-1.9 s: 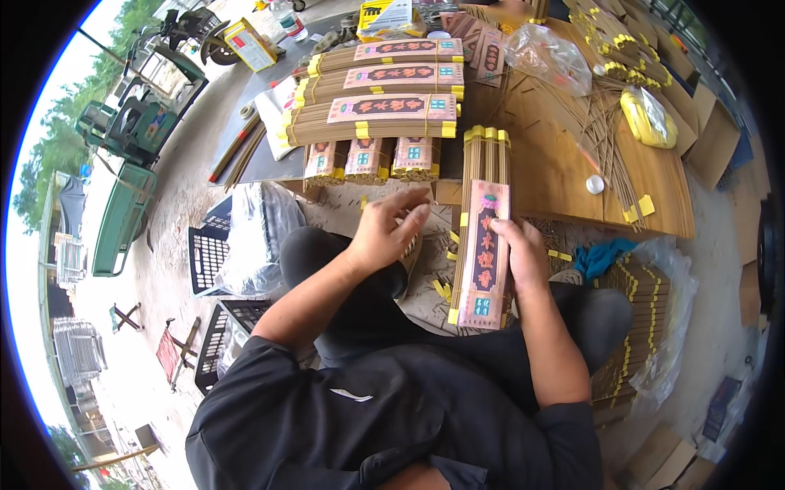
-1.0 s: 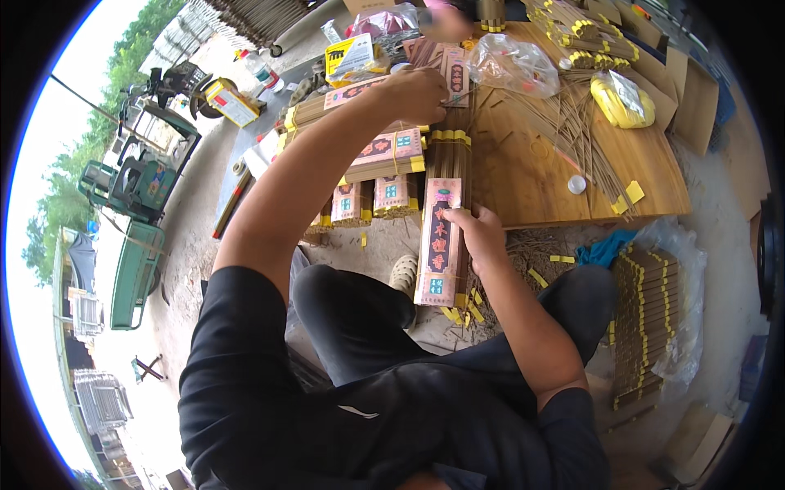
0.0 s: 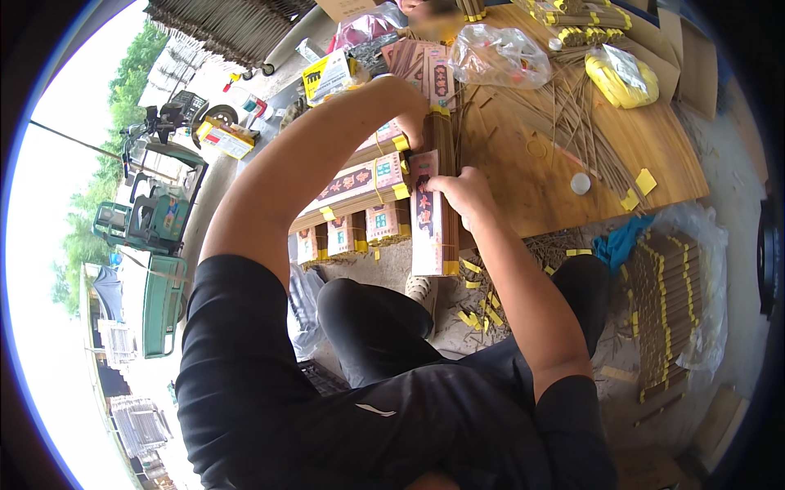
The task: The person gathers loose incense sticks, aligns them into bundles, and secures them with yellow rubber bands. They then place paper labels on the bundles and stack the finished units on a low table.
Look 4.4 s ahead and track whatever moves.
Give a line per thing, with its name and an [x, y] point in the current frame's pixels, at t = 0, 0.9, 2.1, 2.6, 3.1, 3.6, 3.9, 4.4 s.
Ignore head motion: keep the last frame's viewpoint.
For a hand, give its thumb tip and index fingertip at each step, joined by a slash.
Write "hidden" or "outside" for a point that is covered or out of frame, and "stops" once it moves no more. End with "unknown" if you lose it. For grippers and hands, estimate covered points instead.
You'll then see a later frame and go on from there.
incense bundle with pink label: [434, 196] [427, 174] [424, 168] [423, 165] [427, 165] [415, 148] stops
incense bundle with pink label: [341, 192] [341, 192] [334, 194] [335, 194] [345, 199] [349, 197] [349, 196] [352, 217]
left hand: [413, 149]/[403, 125] [399, 139]/[388, 113] [389, 202]/[389, 147] [384, 199]/[381, 145] [398, 203]/[397, 149] [298, 193]/[281, 177] [279, 216]/[286, 209] [284, 233]/[287, 227]
right hand: [431, 187]/[438, 186] [419, 154]/[432, 159] [423, 151]/[434, 145] [425, 147]/[439, 133] [425, 150]/[439, 135] [451, 126]/[453, 129] [436, 161]/[433, 150] [444, 185]/[443, 168]

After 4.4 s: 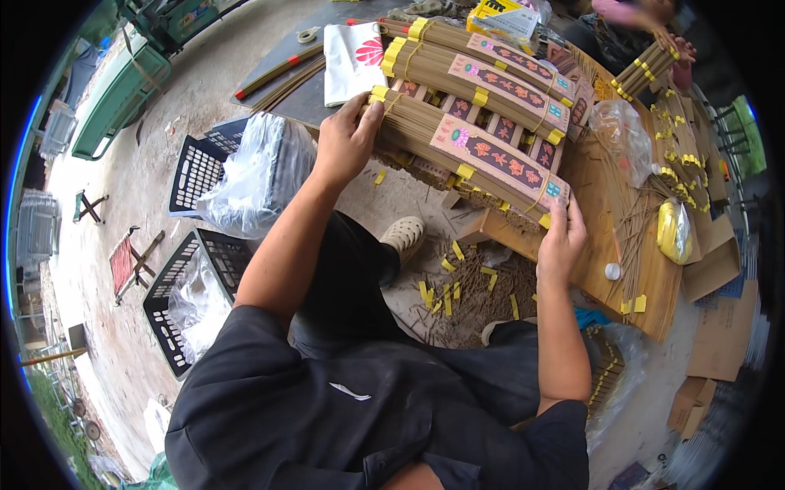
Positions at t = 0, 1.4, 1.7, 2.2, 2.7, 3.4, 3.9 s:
incense bundle with pink label: [483, 83] [483, 83] [482, 79] [484, 105] stops
incense bundle with pink label: [493, 54] [493, 54] [493, 54] [493, 54] [493, 54] [501, 66] [498, 78]
left hand: [376, 104]/[371, 99] [351, 23]/[366, 36] [381, 26]/[405, 42] [376, 35]/[401, 60] [378, 39]/[399, 62] [400, 13]/[427, 33] [394, 21]/[418, 44]
right hand: [559, 199]/[560, 183] [606, 129]/[593, 125] [583, 101]/[564, 103] [595, 131]/[576, 136] [586, 143]/[571, 145] [582, 87]/[575, 99] [581, 113]/[572, 118]

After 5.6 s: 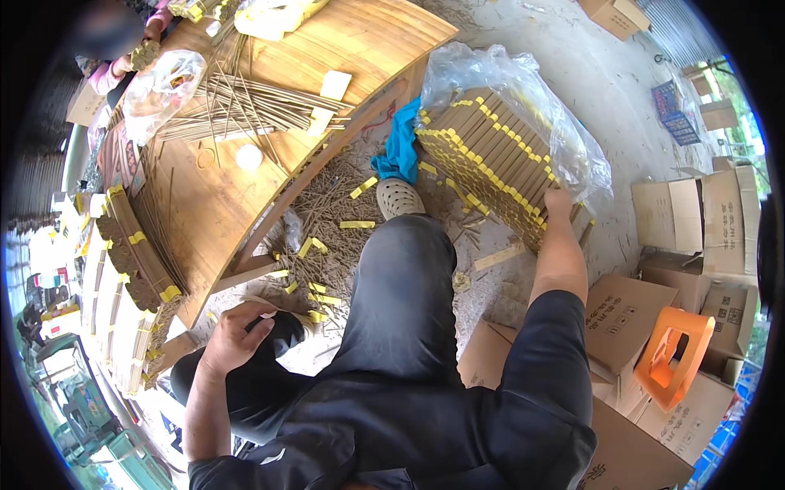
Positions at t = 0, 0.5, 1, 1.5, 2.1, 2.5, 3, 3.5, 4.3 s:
bunch of yellow-banded incense rolls: hidden hidden hidden hidden hidden [521, 166] [224, 190] [226, 202] [206, 226]
left hand: [272, 323]/[274, 310] [309, 306]/[310, 289] [320, 301]/[315, 295] [327, 302]/[321, 298] [324, 302]/[320, 299] [320, 313]/[315, 306] [242, 247]/[279, 226] [238, 235]/[267, 222] [220, 273]/[244, 255]
right hand: [548, 185]/[557, 187] [517, 170]/[538, 180] [522, 163]/[541, 173] [520, 161]/[535, 170] [544, 165]/[543, 162] [523, 196]/[521, 181] [253, 248]/[246, 203] [240, 218]/[262, 188] [375, 188]/[375, 177]

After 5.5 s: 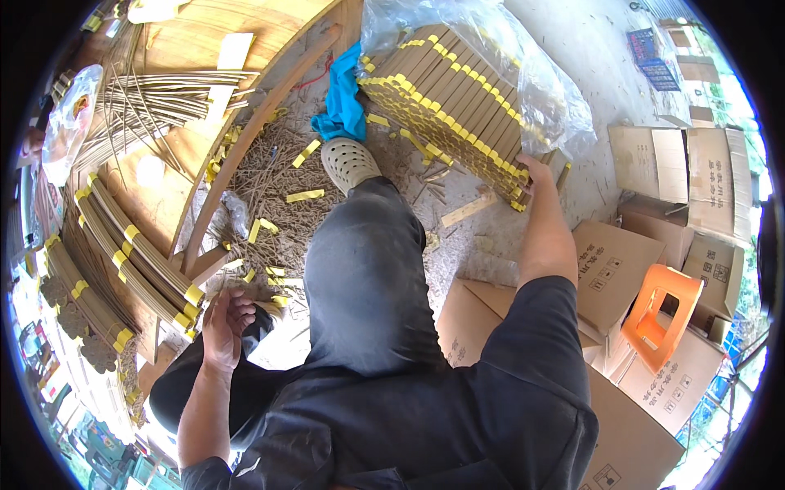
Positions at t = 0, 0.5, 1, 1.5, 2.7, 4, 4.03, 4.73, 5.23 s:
bunch of yellow-banded incense rolls: [131, 249] [131, 249] [131, 249] [131, 249] [124, 237] [38, 267] [37, 269] [31, 291] hidden
left hand: [222, 292]/[239, 293] [231, 292]/[244, 291] [236, 294]/[245, 291] [237, 297]/[247, 293] [149, 275]/[170, 236] [54, 298]/[36, 269] [51, 297]/[36, 267] unknown
right hand: [517, 155]/[521, 161] [516, 148]/[520, 150] [518, 144]/[519, 150] [526, 146]/[529, 146] [148, 257]/[167, 205] [42, 324]/[25, 274] unknown

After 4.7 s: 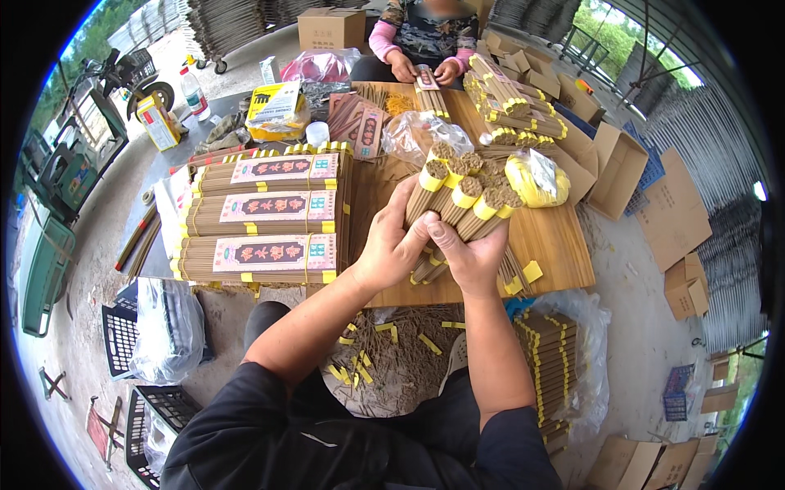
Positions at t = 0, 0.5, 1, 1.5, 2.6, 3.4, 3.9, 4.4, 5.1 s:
bunch of yellow-banded incense rolls: [456, 214] [449, 209] [460, 213] [460, 210] [441, 216] [426, 217] [433, 213] [445, 206] [455, 214]
pair of yellow-banded incense rolls: hidden hidden hidden hidden [498, 199] [572, 204] [532, 219] [541, 239] [541, 239]
left hand: [435, 217]/[423, 175] [456, 259]/[415, 155] [466, 265]/[423, 152] [482, 252]/[481, 176] [465, 223]/[457, 184] [455, 212]/[449, 177] [464, 215]/[457, 179] [444, 220]/[410, 142] [455, 256]/[419, 199]
right hand: [434, 223]/[463, 183] [472, 237]/[495, 159] [481, 240]/[488, 178] [491, 234]/[480, 171] [468, 205]/[483, 181] [562, 182]/[576, 175] [519, 215]/[536, 191] [437, 239]/[463, 173] [441, 241]/[471, 174]

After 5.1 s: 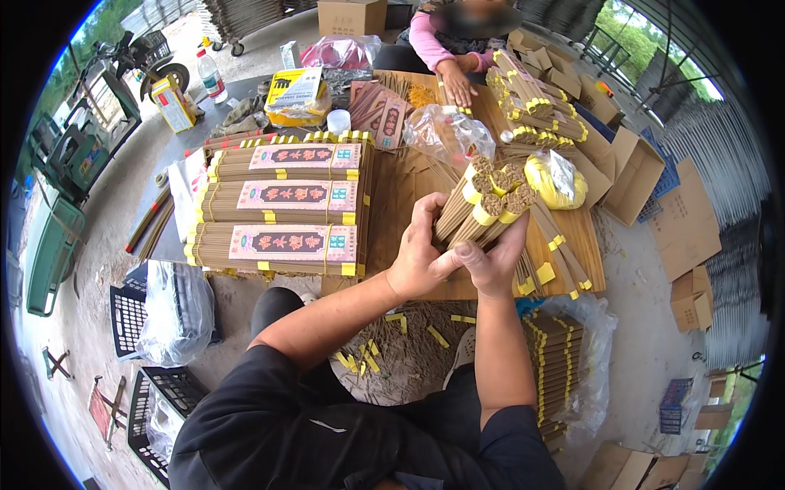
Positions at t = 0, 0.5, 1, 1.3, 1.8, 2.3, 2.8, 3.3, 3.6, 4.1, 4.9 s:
bunch of yellow-banded incense rolls: [480, 214] [482, 219] [492, 215] [488, 214] [479, 223] [480, 208] [423, 243] [427, 242] stops
left hand: [477, 255]/[444, 196] [453, 243]/[447, 199] [472, 253]/[456, 192] [468, 267]/[457, 207] [460, 278]/[448, 214] [462, 276]/[447, 225] [435, 257]/[426, 250] [433, 258]/[404, 214] [428, 270]/[415, 227] [440, 289]/[457, 253] [519, 297]/[520, 237]
right hand: [466, 243]/[499, 176] [464, 243]/[503, 182] [471, 234]/[509, 183] [470, 245]/[472, 189] [460, 257]/[460, 213] [477, 241]/[458, 209] [439, 226]/[428, 233] [435, 248]/[440, 256] [553, 299]/[551, 305] [542, 328]/[555, 346] [533, 333]/[545, 312]

